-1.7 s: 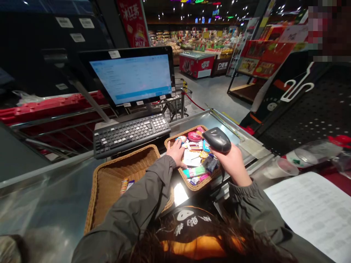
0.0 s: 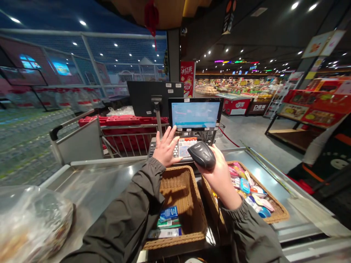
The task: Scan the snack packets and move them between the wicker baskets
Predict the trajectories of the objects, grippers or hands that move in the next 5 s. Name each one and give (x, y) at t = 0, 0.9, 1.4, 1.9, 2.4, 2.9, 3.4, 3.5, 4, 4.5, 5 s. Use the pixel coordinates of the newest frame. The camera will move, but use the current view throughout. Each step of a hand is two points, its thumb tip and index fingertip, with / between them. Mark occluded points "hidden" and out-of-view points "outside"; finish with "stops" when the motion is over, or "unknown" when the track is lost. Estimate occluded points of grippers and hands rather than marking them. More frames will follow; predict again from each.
black handheld barcode scanner: (202, 155) (194, 160) (205, 166) (211, 171) (266, 177) (273, 174) (271, 170) (269, 169) (242, 163) (216, 159) (211, 161)
white and red flat snack box: (186, 148) (180, 150) (180, 178) (180, 213) hidden hidden hidden hidden (179, 215) stops
slim pink candy stick pack: (234, 181) (234, 181) (234, 181) (234, 181) (234, 181) (234, 181) (233, 177) (231, 174) (207, 152) (196, 139) (190, 139)
left hand: (182, 157)/(180, 139) (176, 162)/(173, 144) (174, 188)/(173, 170) (177, 223)/(176, 204) (211, 188)/(209, 175) (232, 183)/(230, 177) (226, 180)/(226, 175) (222, 175)/(222, 171) (194, 157)/(193, 153) (184, 145)/(183, 142) (179, 144)/(177, 141)
right hand: (198, 164)/(202, 149) (192, 169)/(194, 154) (201, 174)/(206, 156) (206, 180)/(211, 162) (253, 183)/(269, 167) (263, 179)/(274, 166) (263, 174)/(272, 162) (262, 174)/(270, 162) (236, 170)/(243, 156) (212, 168)/(216, 152) (207, 169)/(209, 155)

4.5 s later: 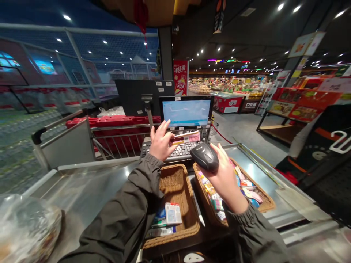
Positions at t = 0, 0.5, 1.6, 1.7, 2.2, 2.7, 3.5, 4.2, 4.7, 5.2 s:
black handheld barcode scanner: (205, 156) (200, 158) (190, 164) (189, 164) (186, 166) (213, 165) (255, 165) (252, 161) (221, 155) (203, 158)
slim pink candy stick pack: (186, 137) (180, 137) (163, 162) (161, 167) (158, 192) (161, 201) stops
long white and blue snack packet: hidden hidden hidden hidden hidden hidden hidden (214, 164) (194, 143) (184, 137)
left hand: (175, 144)/(173, 141) (170, 143)/(168, 140) (157, 169)/(154, 168) (156, 175)/(153, 174) (157, 198)/(155, 190) (169, 197)/(166, 191) (218, 175)/(215, 172) (208, 170)/(207, 167) (183, 147)/(181, 148) (173, 142)/(173, 142)
right hand: (201, 165)/(205, 149) (196, 166)/(198, 152) (187, 173)/(188, 158) (186, 173)/(187, 158) (184, 175)/(184, 161) (207, 173)/(212, 159) (249, 171)/(254, 159) (246, 167)/(252, 156) (217, 164)/(220, 149) (199, 167)/(203, 152)

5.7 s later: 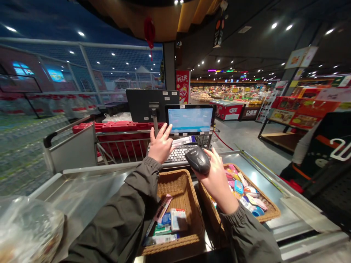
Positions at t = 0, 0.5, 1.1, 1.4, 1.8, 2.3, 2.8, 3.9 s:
black handheld barcode scanner: (198, 160) (197, 162) (194, 164) (192, 170) (196, 169) (234, 163) (249, 162) (242, 157)
long white and blue snack packet: (183, 141) (178, 142) (169, 160) (167, 182) (163, 203) (162, 204) stops
yellow candy packet: hidden hidden hidden hidden hidden hidden (221, 186) (219, 155)
left hand: (173, 146)/(173, 146) (170, 148)/(168, 148) (164, 167)/(161, 167) (162, 189)/(160, 185) (167, 199)/(163, 192) (201, 183)/(199, 174) (218, 193)/(212, 184) (209, 162)/(210, 152)
right hand: (196, 169)/(199, 157) (194, 171)/(196, 158) (192, 172)/(194, 159) (191, 176)/(191, 165) (194, 177)/(195, 165) (226, 170)/(232, 159) (243, 167)/(247, 158) (237, 162)/(241, 153)

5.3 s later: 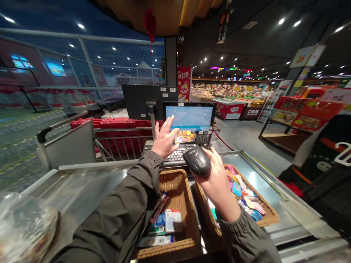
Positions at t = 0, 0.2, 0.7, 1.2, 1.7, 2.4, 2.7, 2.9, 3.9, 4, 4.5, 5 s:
black handheld barcode scanner: (197, 161) (195, 163) (196, 162) (198, 160) (201, 165) (225, 173) (251, 174) (261, 176) (249, 168) (246, 166) (213, 161) (207, 164)
yellow candy packet: (185, 136) (184, 136) (180, 138) (175, 147) (174, 189) (174, 204) stops
long yellow wrapped lollipop: hidden hidden hidden hidden hidden hidden hidden hidden (207, 159) (203, 154) (188, 144) (184, 142)
left hand: (177, 143)/(179, 132) (175, 144)/(178, 132) (173, 146)/(174, 135) (170, 154)/(170, 145) (170, 197)/(170, 187) (182, 200)/(183, 192) (214, 191)/(213, 187) (221, 190)/(219, 189) (189, 158)/(187, 161) (185, 155)/(184, 158) (168, 147)/(169, 148) (162, 146)/(164, 147)
right hand: (197, 171)/(196, 155) (194, 173)/(194, 157) (193, 171)/(195, 155) (194, 167)/(199, 154) (196, 172)/(201, 160) (220, 180)/(225, 168) (244, 181)/(252, 170) (253, 180)/(260, 171) (242, 173)/(248, 164) (238, 171)/(244, 162) (210, 169)/(211, 158) (202, 171)/(204, 160)

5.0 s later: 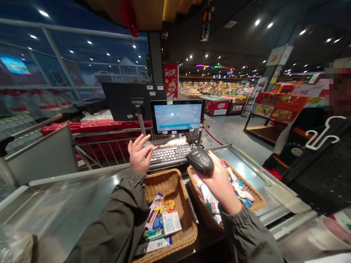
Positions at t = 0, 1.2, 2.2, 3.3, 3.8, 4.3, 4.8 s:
black handheld barcode scanner: (200, 161) (187, 166) (231, 164) (251, 161) (228, 157) (191, 148) (180, 151)
long yellow wrapped lollipop: (175, 142) (157, 181) hidden (151, 204) stops
round orange lollipop: hidden hidden hidden (226, 181) (201, 143) (173, 137) (164, 137)
left hand: (154, 148)/(155, 148) (140, 183)/(140, 188) (181, 214)/(182, 204) (215, 181)/(214, 184) (186, 150)/(183, 155) (161, 143)/(160, 149) (153, 144)/(152, 150)
right hand: (196, 169)/(197, 158) (183, 176)/(185, 162) (222, 172)/(228, 162) (245, 167)/(248, 159) (222, 164)/(227, 150) (188, 156)/(189, 144) (177, 160)/(178, 148)

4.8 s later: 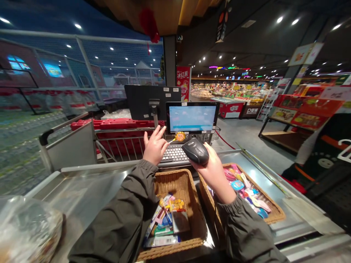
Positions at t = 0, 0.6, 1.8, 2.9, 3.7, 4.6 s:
black handheld barcode scanner: (195, 151) (194, 154) (202, 168) (244, 173) (255, 167) (249, 161)
round orange lollipop: (180, 137) (177, 138) (175, 179) (167, 231) hidden hidden
left hand: (168, 143)/(167, 148) (166, 144)/(164, 150) (163, 181)/(161, 186) (188, 197)/(190, 194) (215, 190)/(211, 183) (217, 180)/(215, 177)
right hand: (192, 159)/(193, 148) (189, 163)/(190, 153) (198, 177)/(200, 166) (238, 182)/(240, 172) (249, 172)/(252, 165) (244, 167)/(245, 162)

